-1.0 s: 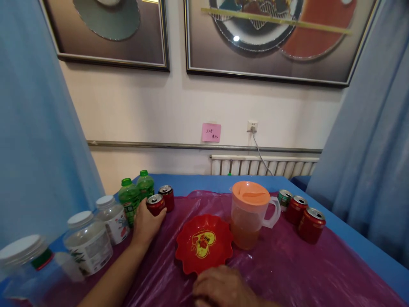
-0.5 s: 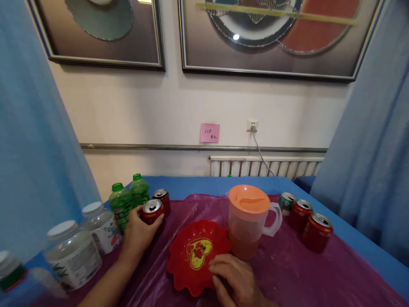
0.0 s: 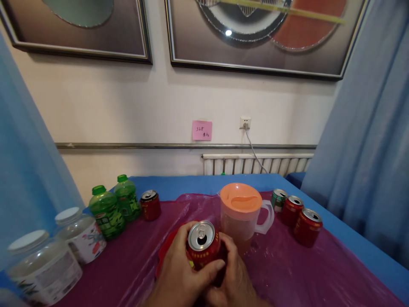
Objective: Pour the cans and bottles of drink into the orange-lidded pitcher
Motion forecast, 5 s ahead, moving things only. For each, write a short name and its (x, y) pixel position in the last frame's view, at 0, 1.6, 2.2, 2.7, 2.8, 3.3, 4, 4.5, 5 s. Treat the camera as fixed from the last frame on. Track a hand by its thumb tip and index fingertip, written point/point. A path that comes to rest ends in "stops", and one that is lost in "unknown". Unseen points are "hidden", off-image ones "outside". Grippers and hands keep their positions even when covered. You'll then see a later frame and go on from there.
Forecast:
red drink can: (203, 247) (191, 232) (192, 232) (193, 239) (193, 239) (194, 243) stops
clear pitcher with orange lid: (239, 221) (239, 221) (237, 228) (242, 236) (241, 235) (238, 237) (238, 240) stops
left hand: (217, 261)/(201, 228) (194, 245)/(190, 219) (193, 247)/(189, 219) (195, 259)/(194, 227) (195, 261)/(195, 228) (194, 267)/(196, 235) (196, 268)/(196, 238) (198, 271)/(196, 238) (197, 271)/(196, 240)
right hand: (202, 280)/(220, 237) (269, 219)/(274, 206) (259, 201)/(268, 216) (247, 198)/(262, 209) (245, 197)/(261, 207) (237, 199)/(256, 206) (233, 201)/(251, 208) stops

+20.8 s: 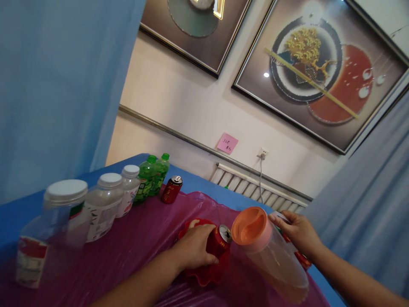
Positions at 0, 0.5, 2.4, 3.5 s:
red drink can: (219, 241) (219, 242) (216, 228) (218, 231)
clear pitcher with orange lid: (270, 253) (270, 253) (250, 224) (256, 222)
left hand: (218, 267)/(221, 236) (217, 267)/(221, 236) (216, 246)/(217, 218) (216, 248)/(217, 218)
right hand: (269, 217)/(281, 230) (269, 216)/(282, 230) (275, 214)/(273, 230) (225, 246)/(231, 227)

